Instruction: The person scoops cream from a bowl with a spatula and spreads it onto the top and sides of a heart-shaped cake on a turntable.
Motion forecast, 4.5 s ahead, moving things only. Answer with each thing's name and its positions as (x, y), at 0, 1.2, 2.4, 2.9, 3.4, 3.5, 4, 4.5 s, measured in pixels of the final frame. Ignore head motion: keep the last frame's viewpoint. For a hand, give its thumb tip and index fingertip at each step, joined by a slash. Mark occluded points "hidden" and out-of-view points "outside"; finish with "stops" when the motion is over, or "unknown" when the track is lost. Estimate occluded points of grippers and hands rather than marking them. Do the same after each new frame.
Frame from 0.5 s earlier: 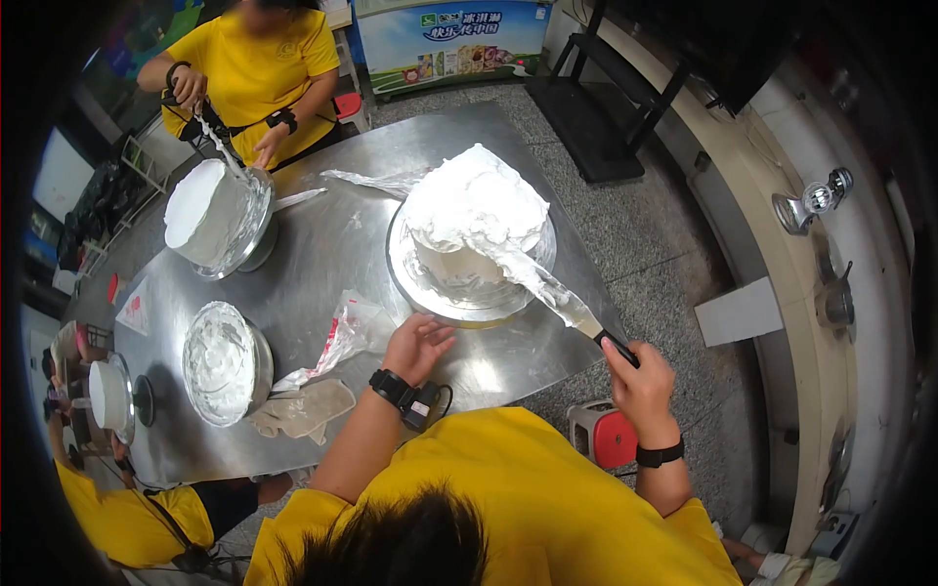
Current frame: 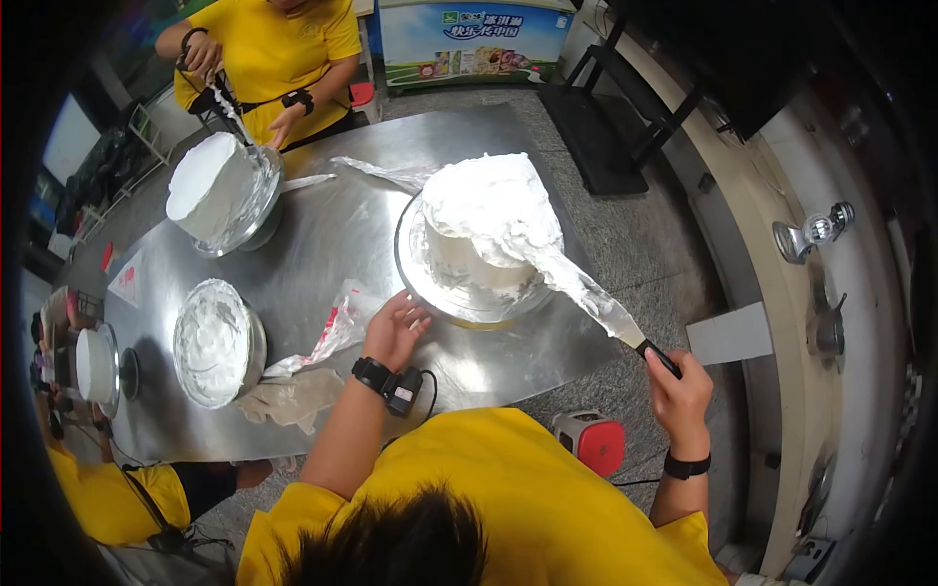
black-handled icing spatula: (604, 309) (562, 314) (601, 327) (570, 317) (544, 274) (551, 267) (567, 251) (516, 276)
left hand: (402, 298)/(411, 294) (401, 300)/(412, 292) (391, 289)/(402, 281) (403, 304)/(412, 294) (413, 311)/(423, 300) (413, 312)/(422, 301) (425, 321)/(429, 310) (441, 328)/(447, 317)
right hand: (657, 372)/(647, 351) (627, 379)/(610, 353) (660, 388)/(650, 371) (637, 383)/(621, 363) (614, 332)/(590, 311) (615, 330)/(593, 308) (611, 337)/(611, 308) (545, 331)/(540, 301)

